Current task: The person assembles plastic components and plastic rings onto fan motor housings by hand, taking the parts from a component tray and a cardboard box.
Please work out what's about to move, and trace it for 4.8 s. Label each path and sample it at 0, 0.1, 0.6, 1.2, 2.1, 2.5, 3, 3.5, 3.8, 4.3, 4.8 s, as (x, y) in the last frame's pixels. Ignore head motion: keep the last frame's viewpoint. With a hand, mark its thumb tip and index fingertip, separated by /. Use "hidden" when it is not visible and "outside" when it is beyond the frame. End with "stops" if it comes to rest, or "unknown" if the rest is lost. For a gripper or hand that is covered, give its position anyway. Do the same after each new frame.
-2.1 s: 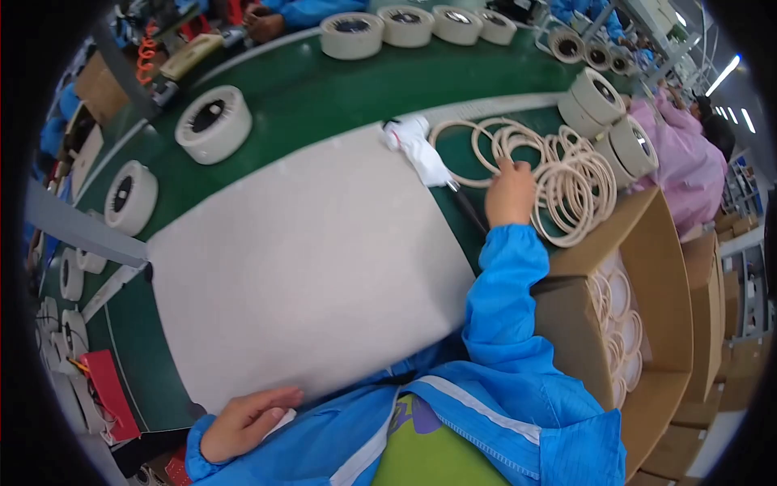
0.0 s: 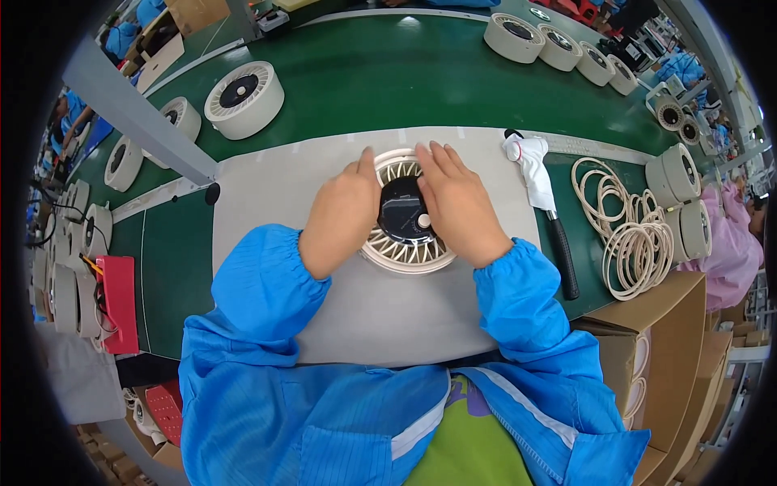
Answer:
cream fan housing with black centre: (407, 213) (408, 211) (422, 218) (430, 206) (411, 21) stops
cream fan housing with black centre: (244, 100) (244, 100) (244, 100) (244, 100) (346, 200) (378, 239) (364, 254) (373, 239) (395, 231) (461, 242) (394, 66)
cream plastic ring: (407, 210) (407, 209) (422, 217) (428, 204) (411, 53) (411, 53) hidden hidden hidden hidden hidden
cream plastic ring: hidden hidden hidden (600, 190) (503, 158) (390, 232) (371, 249) (378, 237) (397, 234) (459, 241) (395, 54)
cream plastic ring: hidden hidden hidden hidden hidden hidden hidden hidden hidden (604, 195) (640, 196)
left hand: (372, 184)/(372, 155) (380, 178)/(381, 149) (395, 186)/(397, 153) (396, 269)/(427, 230) (328, 251)/(345, 213) (301, 199)/(336, 187) (327, 207)/(338, 186) (375, 197)/(375, 171) (382, 202)/(385, 166) (375, 292)/(391, 261) (314, 107)/(305, 56)
right hand: (428, 176)/(423, 147) (424, 178)/(417, 149) (424, 184)/(414, 153) (572, 180)/(583, 176) (543, 158)/(534, 147) (449, 187)/(438, 177) (449, 214)/(438, 195) (407, 205)/(410, 165) (401, 211)/(408, 165) (578, 180)/(588, 170) (634, 192)/(644, 182)

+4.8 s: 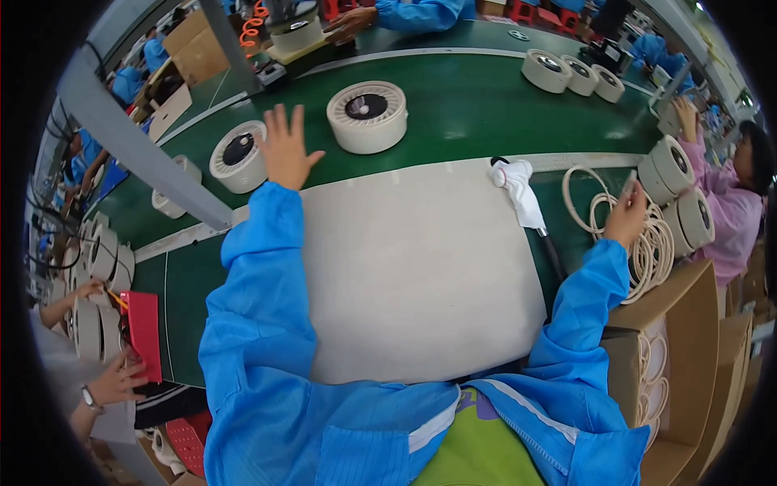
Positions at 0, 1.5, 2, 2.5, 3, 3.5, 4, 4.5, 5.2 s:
cream fan housing with black centre: (240, 156) (382, 252) (385, 250) (391, 252) (353, 116) stops
cream fan housing with black centre: (175, 187) (175, 187) (175, 187) (175, 187) (175, 187) (175, 187) (217, 163) (366, 239) (378, 236)
cream plastic ring: (626, 194) (381, 252) (385, 249) (390, 252) (352, 106) stops
cream plastic ring: hidden (566, 187) (566, 187) (566, 187) (566, 187) (569, 157) (449, 218) (423, 207) (385, 234)
left hand: (314, 156)/(300, 111) (349, 219)/(357, 208) (363, 215)/(360, 194) (368, 225)/(366, 212) (360, 251)/(329, 199) (345, 162)/(346, 118) (249, 178)/(231, 145) (341, 253)/(338, 215) (360, 214)/(352, 198)
right hand: (621, 191)/(630, 180) (443, 224)/(435, 211) (401, 216)/(394, 190) (402, 219)/(394, 196) (493, 164)/(499, 141) (577, 175)/(581, 171) (492, 184)/(491, 181) (469, 188)/(461, 174) (411, 201)/(402, 180)

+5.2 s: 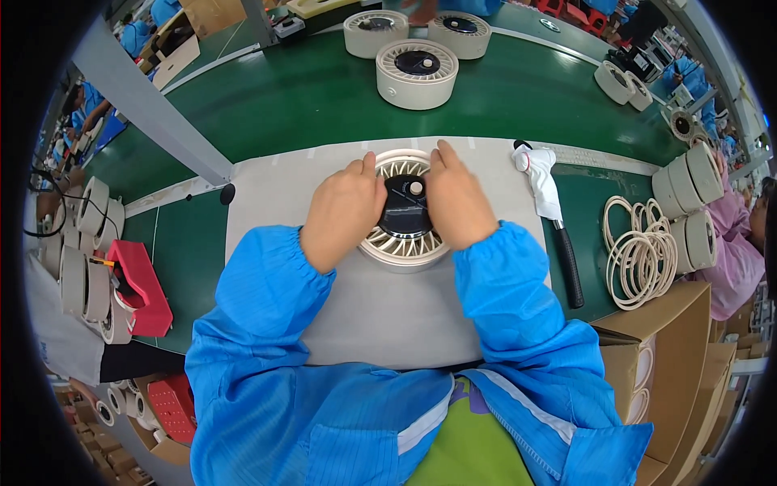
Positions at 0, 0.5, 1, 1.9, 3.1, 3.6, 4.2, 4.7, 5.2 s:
cream fan housing with black centre: (406, 208) (415, 211) (418, 212) (372, 79) outside stops
cream plastic ring: (406, 205) (415, 212) (418, 211) (376, 70) (424, 68) (424, 68) (424, 68) hidden hidden
pair of cream plastic rings: hidden hidden hidden (605, 195) (583, 184) stops
cream plastic ring: hidden hidden hidden hidden (618, 253) (687, 228) (393, 175) (403, 166) (397, 183)
left hand: (379, 180)/(372, 162) (402, 172)/(395, 155) (391, 178)/(374, 138) (381, 142)/(377, 103) (610, 255)/(607, 249) (593, 297)/(602, 280) (338, 98)/(304, 33) (353, 126)/(376, 127) (367, 142)/(377, 137)
right hand: (435, 173)/(428, 150) (433, 177)/(428, 151) (459, 144)/(468, 106) (571, 191)/(575, 182) (590, 246)/(598, 253) (662, 240)/(661, 239) (426, 153)/(418, 142) (438, 143)/(433, 133) (432, 152)/(430, 144)

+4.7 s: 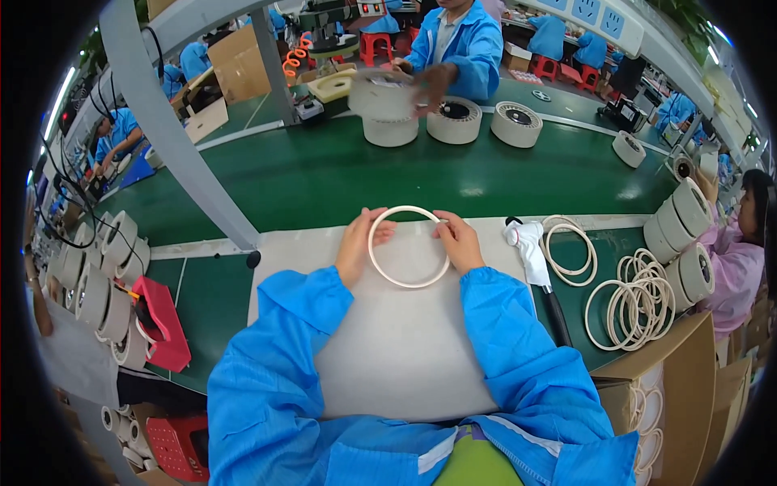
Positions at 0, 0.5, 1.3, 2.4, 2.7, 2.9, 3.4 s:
cream plastic ring: (409, 247) (404, 261) (399, 243) (395, 268) (403, 271) (401, 272) (396, 271)
left hand: (367, 211)/(387, 211) (379, 225)/(388, 220) (378, 221)/(384, 210) (386, 229)/(390, 222) (394, 236)/(399, 227) stops
right hand: (440, 226)/(435, 216) (434, 234)/(433, 227) (431, 232)/(430, 216) (419, 248)/(417, 239) stops

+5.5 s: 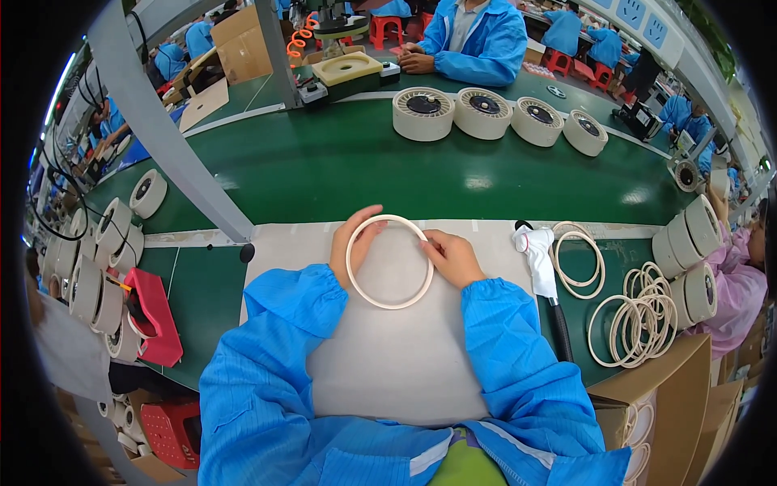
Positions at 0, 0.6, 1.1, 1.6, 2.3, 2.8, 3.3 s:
cream plastic ring: (390, 261) (389, 263) (395, 261) (393, 256) (393, 257) (395, 259) (412, 258)
left hand: (376, 224)/(380, 208) (369, 223)/(376, 206) (378, 227)/(383, 210) (372, 224)/(362, 197) (375, 224)/(379, 216) (381, 223)/(385, 210) (389, 225)/(390, 216)
right hand: (423, 245)/(423, 235) (424, 244)/(424, 237) (429, 243)/(430, 216) (429, 241)/(431, 212) (427, 241)/(425, 223) (429, 242)/(426, 225) (435, 241)/(431, 227)

